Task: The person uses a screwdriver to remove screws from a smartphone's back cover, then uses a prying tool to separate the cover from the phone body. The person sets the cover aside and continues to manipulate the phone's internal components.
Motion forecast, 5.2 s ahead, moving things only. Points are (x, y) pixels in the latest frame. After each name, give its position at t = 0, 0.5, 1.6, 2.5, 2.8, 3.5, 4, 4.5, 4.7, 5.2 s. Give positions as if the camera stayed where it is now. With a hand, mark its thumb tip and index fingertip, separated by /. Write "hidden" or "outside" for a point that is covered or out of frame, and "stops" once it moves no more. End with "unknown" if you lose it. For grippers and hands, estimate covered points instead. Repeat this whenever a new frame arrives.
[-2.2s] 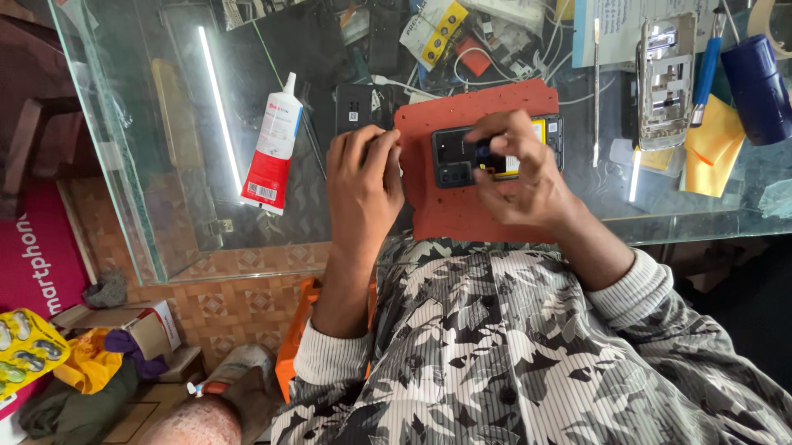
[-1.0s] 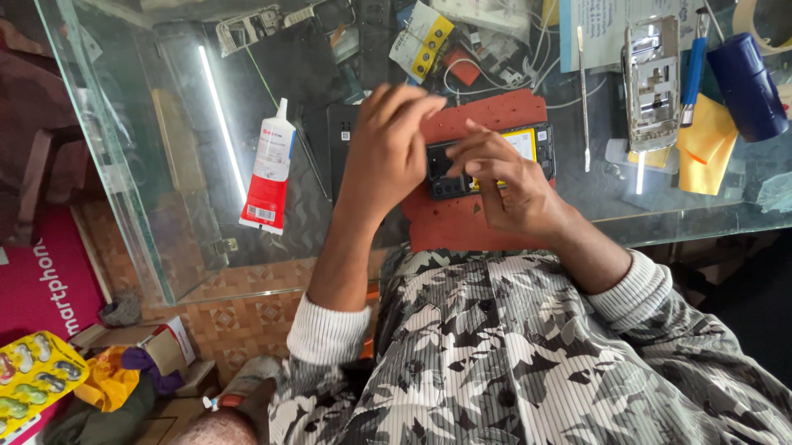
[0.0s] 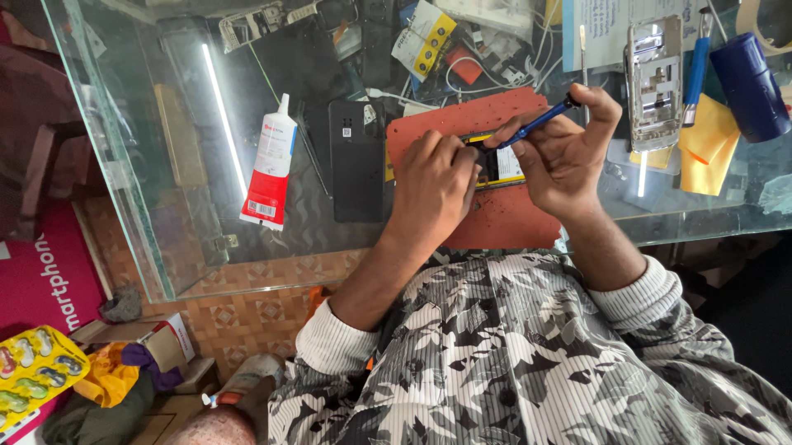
blue precision screwdriver: (535, 125) (474, 150) (441, 156) (413, 156) (403, 156) (405, 129) (422, 92) (408, 75) (437, 10) outside
opened smartphone with yellow-edged battery: (493, 161) (463, 169) (434, 174) (434, 174) (434, 174) (433, 150) (447, 123) (453, 86) (456, 75) (475, 12)
left hand: (469, 171)/(464, 159) (436, 176)/(430, 168) (414, 180)/(407, 171) (349, 188)/(345, 178) (367, 185)/(354, 173) (411, 181)/(397, 143) (427, 154)/(414, 115) (435, 125)/(420, 82) (429, 94)/(425, 59) outside
right hand: (513, 143)/(563, 97) (467, 158)/(493, 133) (435, 160)/(455, 144) (410, 169)/(413, 164) (397, 160)/(411, 144) (413, 136)/(405, 125) (425, 95)/(424, 62) (438, 70)/(426, 30) (432, 78)/(429, 20) outside

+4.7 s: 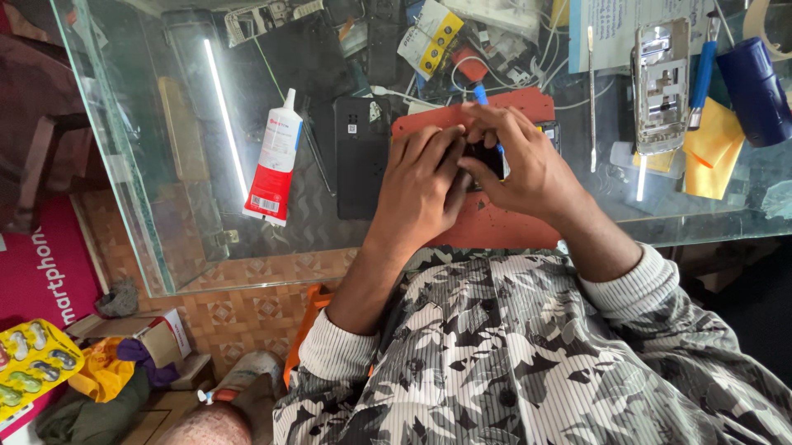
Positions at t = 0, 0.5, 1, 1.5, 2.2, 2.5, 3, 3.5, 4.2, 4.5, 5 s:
blue precision screwdriver: (480, 96) (549, 28) outside outside hidden hidden hidden hidden hidden hidden hidden
opened smartphone with yellow-edged battery: (494, 158) (523, 106) (576, 4) hidden hidden hidden hidden hidden hidden hidden hidden
left hand: (464, 175)/(462, 141) (494, 86)/(493, 72) outside outside outside unknown
right hand: (468, 162)/(471, 108) (542, 54)/(562, 28) outside outside unknown

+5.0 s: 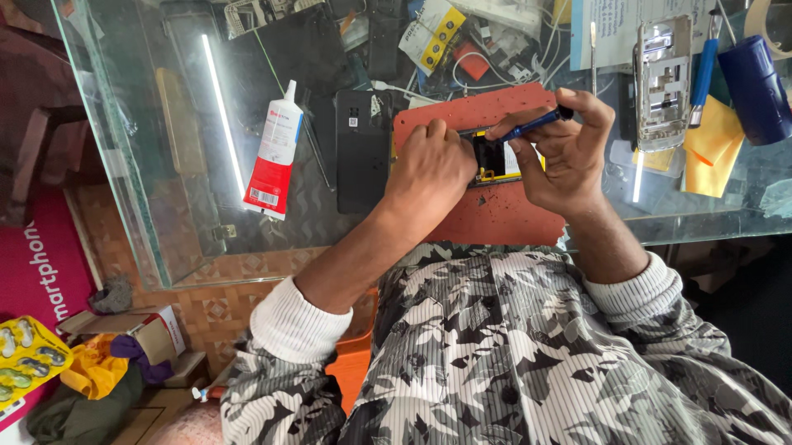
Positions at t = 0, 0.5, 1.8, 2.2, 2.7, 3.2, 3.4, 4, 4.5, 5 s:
blue precision screwdriver: (532, 125) (506, 85) (415, 187) (405, 201) (407, 206) (409, 212) (408, 219) (405, 236) (415, 260) (475, 247)
opened smartphone with yellow-edged battery: (495, 156) (508, 125) (450, 216) (445, 217) (442, 220) (448, 230) (444, 238) (438, 257) (429, 260) (421, 267)
left hand: (450, 160)/(447, 159) (429, 144)/(421, 133) (428, 236)/(402, 208) (423, 239)/(404, 216) (420, 239)/(404, 218) (427, 247)/(409, 226) (425, 253)/(408, 232) (424, 263)/(406, 245) (413, 260)/(401, 244) (398, 229)/(394, 232)
right hand: (513, 138)/(558, 93) (481, 113)/(541, 52) (411, 185)/(418, 168) (405, 199)/(407, 195) (402, 214)/(402, 216) (417, 211)/(410, 208) (417, 217)/(411, 220) (415, 232)/(408, 236) (406, 245)/(388, 235) (467, 226)/(459, 211)

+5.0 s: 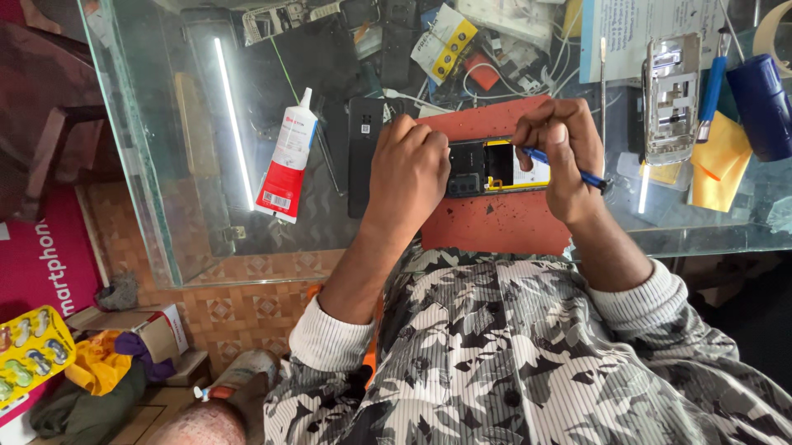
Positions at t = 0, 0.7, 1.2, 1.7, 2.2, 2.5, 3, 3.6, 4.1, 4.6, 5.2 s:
blue precision screwdriver: (563, 167) (535, 164) (507, 181) (464, 173) (529, 133) (569, 140) (507, 185) (574, 185) (550, 199) (532, 205) (552, 206)
opened smartphone with yellow-edged battery: (504, 166) (467, 163) (461, 159) (461, 159) (461, 159) (461, 159) (479, 161) (467, 165) (468, 165) (474, 174) (483, 185)
left hand: (445, 151)/(440, 152) (416, 153)/(409, 148) (411, 157)/(399, 146) (348, 174)/(342, 163) (380, 179)/(379, 163) (419, 193)/(419, 176) (445, 206)/(412, 149) (435, 205)/(404, 139) (437, 208)/(404, 141) (442, 211)/(404, 147) (363, 207)/(353, 189)
right hand: (558, 130)/(538, 119) (524, 129)/(511, 120) (472, 171)/(470, 160) (450, 186)/(487, 164) (517, 143)/(565, 117) (556, 151)/(619, 125) (497, 188)/(539, 187) (555, 187)/(609, 184) (533, 194)/(561, 195) (525, 205)/(546, 200) (545, 203)/(573, 200)

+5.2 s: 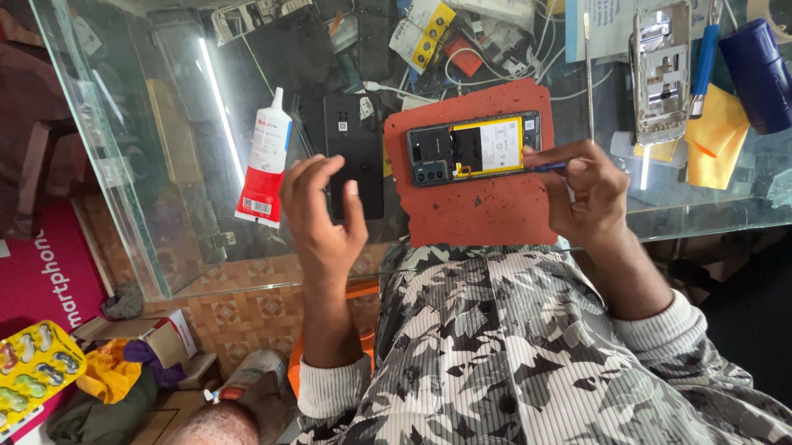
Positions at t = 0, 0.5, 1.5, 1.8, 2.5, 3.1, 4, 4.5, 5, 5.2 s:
blue precision screwdriver: (549, 167) (552, 176) (557, 166) (609, 149) (595, 163) (593, 176) (603, 180) (589, 190) (604, 185) (607, 187)
opened smartphone with yellow-edged battery: (474, 150) (478, 155) (482, 149) (480, 148) (504, 150) (504, 150) (517, 150) (508, 156) (517, 160) (520, 159)
left hand: (348, 182)/(335, 162) (437, 191)/(430, 170) (515, 180)/(509, 168) (528, 176)/(522, 172) (474, 166)/(471, 163) (373, 184)/(368, 176) (514, 186)/(506, 149) (527, 190)/(514, 151) (532, 195)/(520, 156) (534, 194)/(522, 154)
right hand: (542, 166)/(570, 156) (535, 181)/(576, 167) (549, 168)/(595, 145) (589, 157)/(657, 132) (571, 170)/(634, 151) (581, 181)/(628, 161) (589, 189)/(649, 177) (571, 192)/(615, 187) (578, 179)/(634, 174) (590, 193)/(643, 185)

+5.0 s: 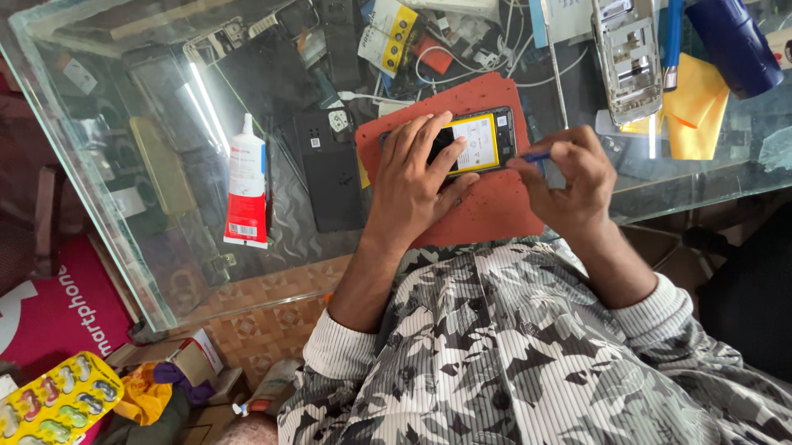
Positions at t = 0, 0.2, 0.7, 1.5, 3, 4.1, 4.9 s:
blue precision screwdriver: (535, 157) (536, 159) (532, 164) (543, 150) (541, 136) (540, 146) (534, 144)
left hand: (477, 177)/(460, 140) (479, 175)/(462, 138) (479, 174)/(461, 138) (483, 175)/(468, 144) (337, 179)/(325, 173) (420, 181)/(418, 167) (496, 177)/(492, 147)
right hand: (517, 155)/(552, 144) (528, 167)/(560, 153) (526, 166)/(551, 146) (525, 158)/(571, 126) (524, 147)/(571, 122) (528, 155)/(560, 136) (531, 146)/(559, 132)

